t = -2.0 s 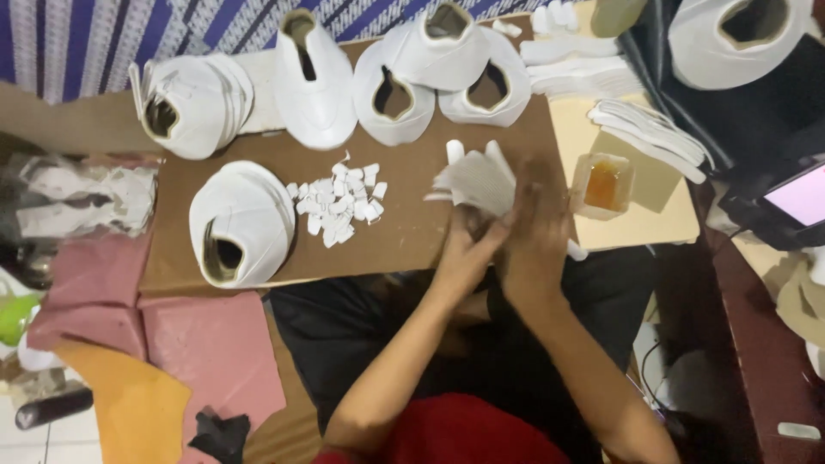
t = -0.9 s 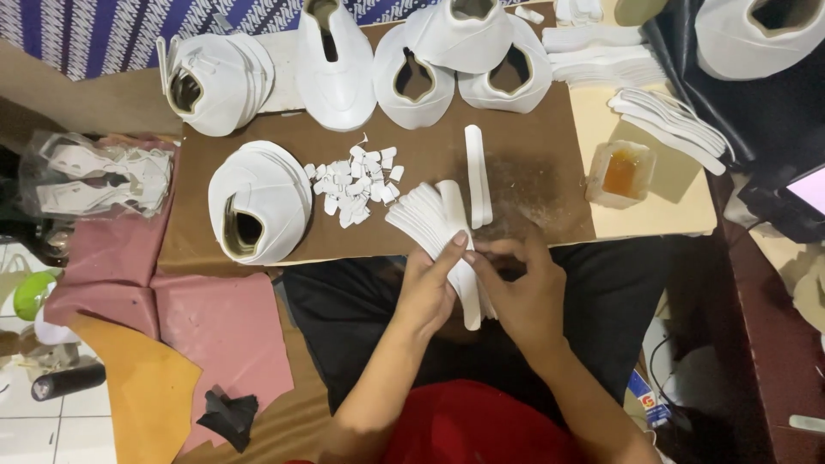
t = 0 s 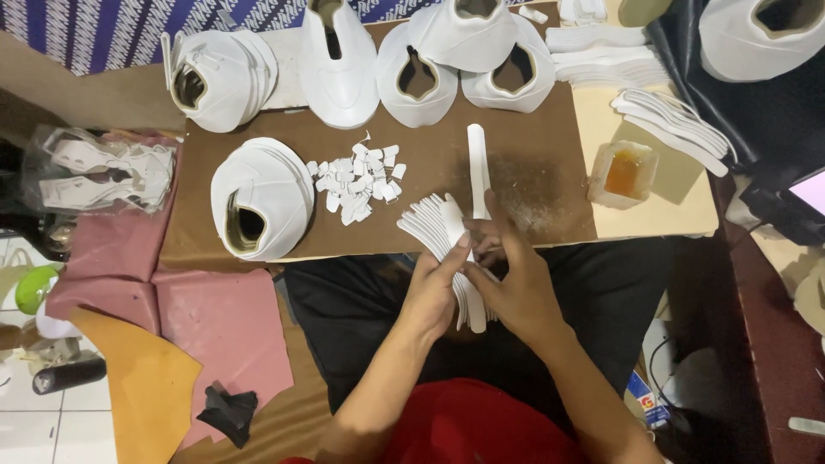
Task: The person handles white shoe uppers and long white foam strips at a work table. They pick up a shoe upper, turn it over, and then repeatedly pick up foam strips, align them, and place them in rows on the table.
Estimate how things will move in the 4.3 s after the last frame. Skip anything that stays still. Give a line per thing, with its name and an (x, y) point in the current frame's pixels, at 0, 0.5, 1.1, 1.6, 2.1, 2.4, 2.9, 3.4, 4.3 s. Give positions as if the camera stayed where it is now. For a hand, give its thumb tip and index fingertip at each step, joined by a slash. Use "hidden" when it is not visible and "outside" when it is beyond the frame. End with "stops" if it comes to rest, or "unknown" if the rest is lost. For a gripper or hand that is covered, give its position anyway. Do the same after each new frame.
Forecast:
bundle of white foam strips: (451, 253) (452, 255) (414, 247) (427, 258) (459, 252) (468, 231) (469, 225) (458, 231) (474, 227)
white foam strip: (469, 266) (479, 273) (584, 247) (528, 175) (529, 167) (531, 163) (531, 163) (531, 163) hidden
white foam strip: hidden hidden hidden hidden hidden hidden (490, 224) (527, 166) (532, 160)
left hand: (474, 231)/(473, 225) (456, 231)/(468, 238) (412, 217)/(423, 218) (431, 231)/(443, 226) (465, 228)/(473, 222) (478, 213)/(479, 202) (484, 204)/(478, 196) (471, 199)/(468, 197) (495, 216)/(486, 198)
right hand: (462, 264)/(492, 190) (485, 244)/(498, 215) (580, 206)/(594, 174) (521, 149)/(550, 131) (521, 151)/(558, 118) (475, 240)/(506, 211) (486, 221)/(492, 207) (540, 168)/(559, 141) (483, 202)/(499, 177)

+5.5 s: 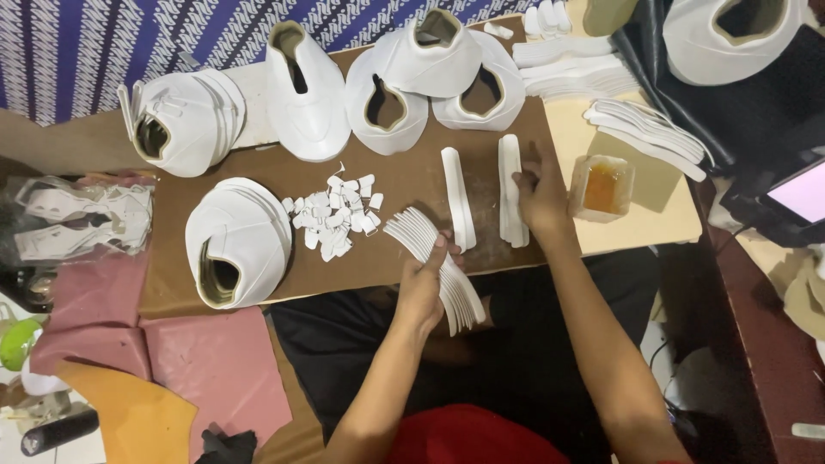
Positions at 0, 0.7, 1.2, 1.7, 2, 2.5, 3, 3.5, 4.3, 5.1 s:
bundle of white foam strips: (438, 264) (495, 235) (547, 197) (558, 161) (575, 158) (569, 159) (566, 156) stops
plastic tub of amber glue: (601, 187) (604, 186) (627, 189) (631, 190) (628, 192) stops
left hand: (442, 237)/(451, 236) (504, 200)/(508, 208) (565, 162)/(543, 177) (562, 164)/(555, 150) (585, 139)/(565, 144) (565, 151)/(553, 146) (565, 150)/(547, 156) (559, 169)/(549, 172) (470, 175)/(448, 176) (452, 178)/(448, 179)
right hand: (518, 174)/(539, 143) (564, 195)/(649, 166) (599, 209)/(695, 170) (577, 210)/(614, 182) (613, 222)/(647, 200) (635, 232)/(669, 211) (644, 237)/(680, 218) (640, 246)/(671, 227) (650, 216)/(676, 207) (649, 201)/(647, 201)

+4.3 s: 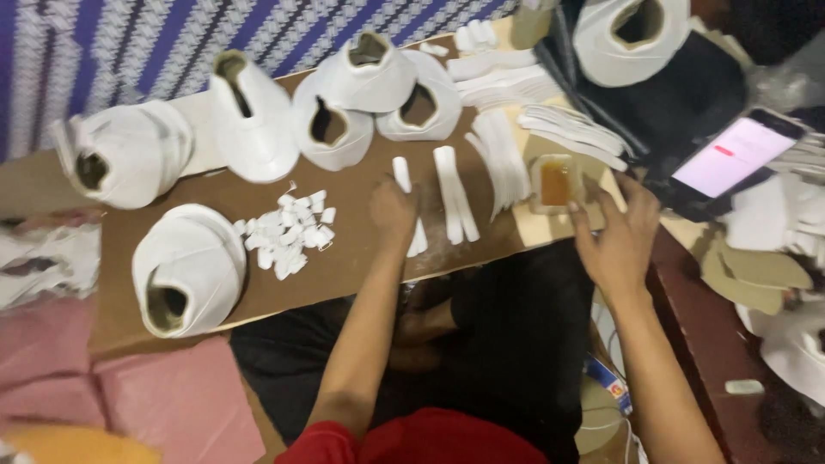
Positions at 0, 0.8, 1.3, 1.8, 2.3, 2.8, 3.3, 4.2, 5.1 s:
white foam strip: (410, 205) (391, 207) (398, 306) (392, 366) (391, 377) (394, 386) (393, 387) (382, 366) (311, 289)
left hand: (414, 183)/(394, 186) (388, 186)/(387, 188) (414, 268)/(429, 264) (429, 310)/(441, 308) (431, 329)/(435, 330) (437, 335)/(440, 339) (436, 335)/(445, 331) (418, 327)/(424, 324) (342, 266)/(338, 265)
right hand: (569, 205)/(591, 195) (570, 192)/(571, 192) (570, 208)/(572, 201) (462, 318)/(438, 301) (481, 312)/(437, 306) (483, 316)/(439, 312) (488, 309)/(440, 315) (493, 295)/(467, 307) (401, 196)/(434, 161)

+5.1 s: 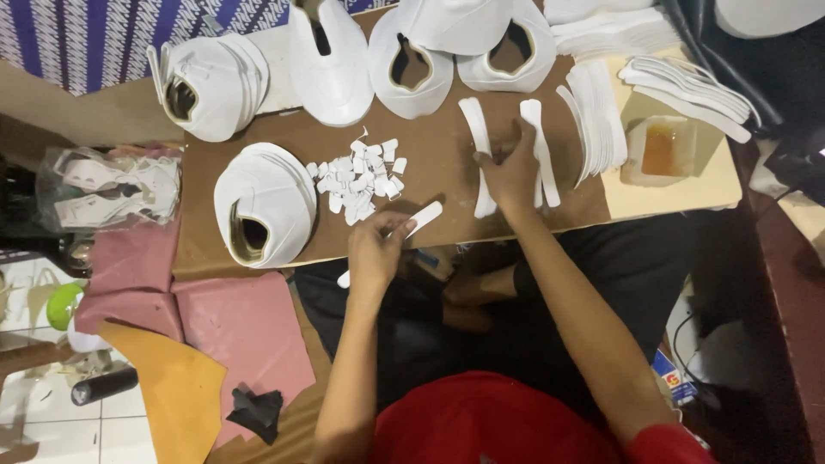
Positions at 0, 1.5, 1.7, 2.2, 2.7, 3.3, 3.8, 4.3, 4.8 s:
white foam strip: (391, 242) (431, 165) stops
white foam strip: (483, 155) (545, 216) (543, 224) (494, 243) (500, 279) (499, 278) (507, 285) (507, 287) (494, 278)
white foam strip: hidden hidden hidden hidden hidden (491, 248) (489, 265) (487, 264) (476, 258)
left hand: (416, 222)/(412, 221) (427, 139)/(420, 145) (474, 152)/(467, 157) (497, 196)/(503, 208) (521, 229)/(527, 236) (522, 235)/(526, 240) (523, 256)/(529, 260) (522, 260)/(527, 261) (510, 247)/(512, 244)
right hand: (481, 154)/(523, 118) (538, 211)/(584, 171) (533, 217)/(586, 177) (580, 226)/(639, 188) (651, 155)/(654, 162) (630, 221)/(637, 214) (573, 254)/(541, 237) (577, 267)/(535, 245) (589, 262)/(559, 255)

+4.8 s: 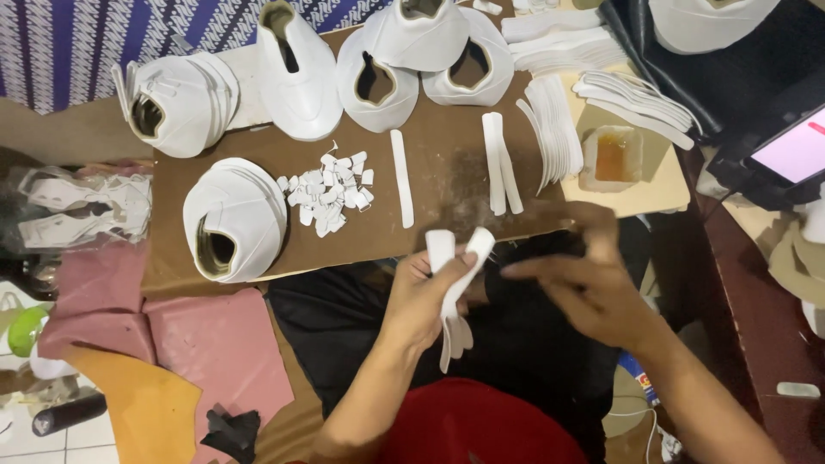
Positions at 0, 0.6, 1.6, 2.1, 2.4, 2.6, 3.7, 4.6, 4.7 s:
white foam strip: (459, 286) (438, 231) (420, 176) (428, 174) (427, 173) (425, 169) (415, 174) stops
white foam strip: (443, 268) (399, 262) (392, 271) (398, 264) (398, 260) (400, 259) (401, 259) (408, 273) (415, 277)
white foam strip: hidden hidden (384, 274) (391, 267) (392, 266) (392, 264) (394, 267) (399, 265) (405, 269)
left hand: (474, 256)/(478, 253) (381, 217)/(397, 221) (370, 237)/(386, 235) (377, 231)/(393, 229) (377, 229)/(394, 225) (378, 229)/(394, 224) (378, 232)/(394, 226) (406, 237)/(413, 233) (426, 242)/(428, 236)
right hand: (546, 268)/(517, 262) (441, 209)/(479, 170) (420, 162)/(454, 130) (415, 222)/(447, 185) (419, 226)/(437, 186) (422, 225)/(431, 190) (412, 174)/(434, 142) (442, 214)/(450, 188) (463, 237)/(459, 213)

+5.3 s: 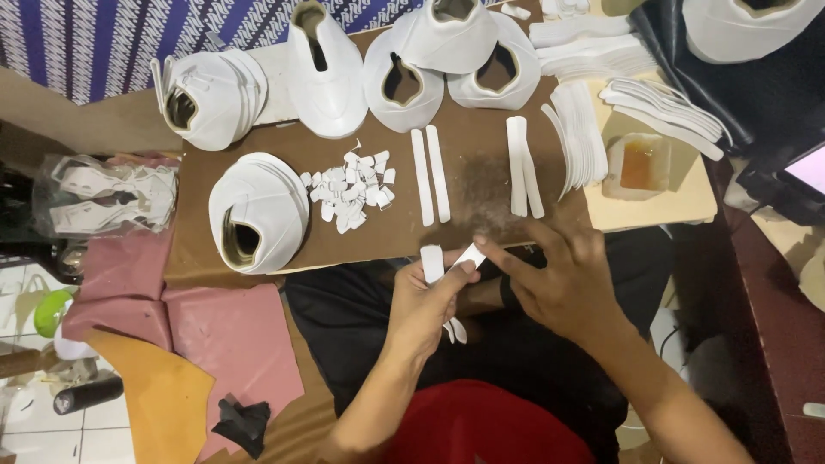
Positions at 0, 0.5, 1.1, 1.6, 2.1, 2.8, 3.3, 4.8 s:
white foam strip: (458, 273) (465, 275) (466, 271) (453, 264) (469, 198) (452, 171) stops
white foam strip: (436, 277) (444, 274) (443, 275) (445, 277) (425, 267) (414, 269) (422, 270) (440, 289)
left hand: (474, 265)/(473, 252) (482, 266)/(481, 252) (480, 270)/(481, 258) (455, 229)/(460, 228) (425, 229)/(433, 230) (410, 236)/(422, 234) (423, 235)/(427, 232) (466, 260)/(469, 248)
right hand: (513, 257)/(489, 249) (517, 258)/(494, 250) (528, 260)/(483, 255) (506, 249)/(531, 207) (469, 186)/(507, 149) (455, 155)/(486, 134) (465, 166)/(478, 154) (513, 250)/(464, 245)

